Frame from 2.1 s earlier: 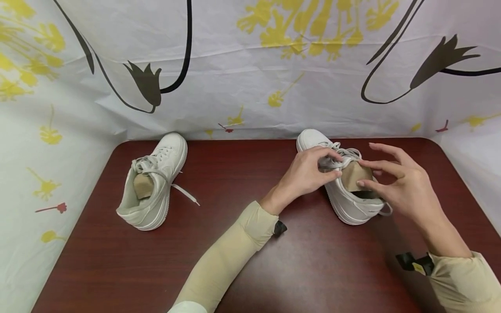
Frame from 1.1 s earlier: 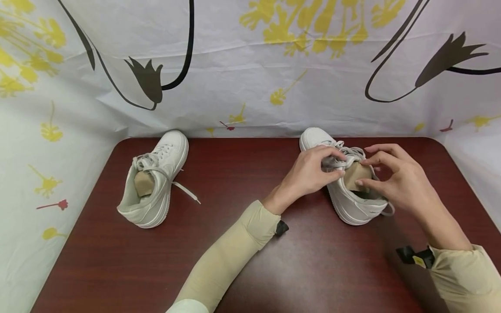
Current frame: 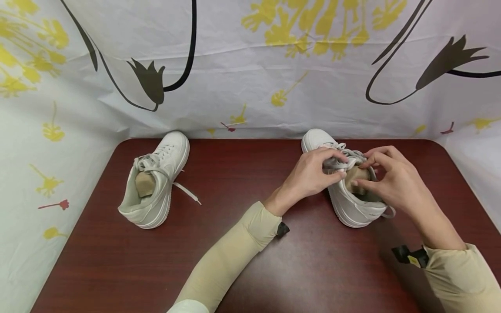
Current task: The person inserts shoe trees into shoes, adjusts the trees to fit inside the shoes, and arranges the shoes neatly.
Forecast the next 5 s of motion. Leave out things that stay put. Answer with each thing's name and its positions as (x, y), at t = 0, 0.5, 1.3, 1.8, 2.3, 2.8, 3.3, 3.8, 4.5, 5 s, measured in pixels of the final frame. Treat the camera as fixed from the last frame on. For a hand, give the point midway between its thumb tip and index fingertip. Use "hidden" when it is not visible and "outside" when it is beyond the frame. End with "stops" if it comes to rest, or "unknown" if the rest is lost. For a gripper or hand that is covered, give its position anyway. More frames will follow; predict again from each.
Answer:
right hand: (364, 178) (363, 179) (364, 173) (362, 173) (365, 174) (378, 171) (374, 167) stops

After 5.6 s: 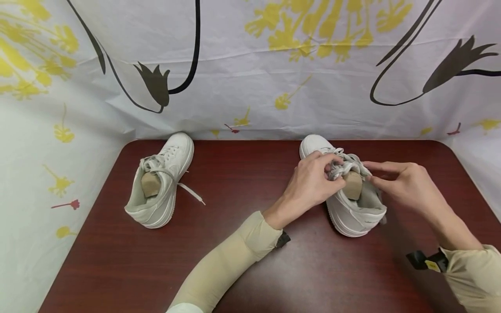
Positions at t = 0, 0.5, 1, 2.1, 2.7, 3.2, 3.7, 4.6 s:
white sneaker: (344, 188) (337, 188) (327, 186) (303, 184) (287, 183) (271, 181) (257, 180) (238, 179)
wooden shoe tree: (353, 186) (346, 187) (335, 186) (309, 186) (291, 184) (274, 183) (258, 182) (239, 180)
left hand: (347, 172) (339, 173) (327, 171) (299, 169) (281, 169) (264, 169) (248, 167) (228, 167)
right hand: (371, 171) (365, 175) (356, 174) (328, 175) (310, 174) (293, 172) (277, 170) (256, 168)

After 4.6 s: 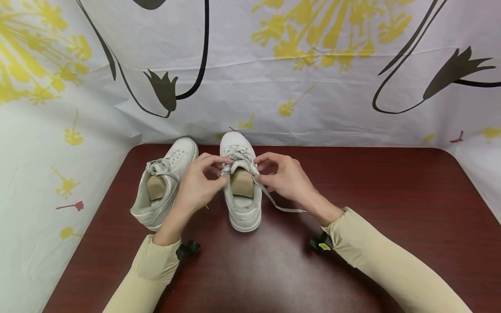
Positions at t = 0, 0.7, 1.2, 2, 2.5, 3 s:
white sneaker: (241, 183) (228, 183) (221, 184) (208, 186) (205, 186) (203, 186)
wooden shoe tree: (242, 183) (228, 183) (220, 184) (207, 186) (202, 186) (200, 187)
left hand: (232, 171) (217, 171) (209, 172) (197, 172) (193, 170) (192, 171)
right hand: (259, 172) (244, 171) (236, 173) (222, 176) (218, 176) (216, 177)

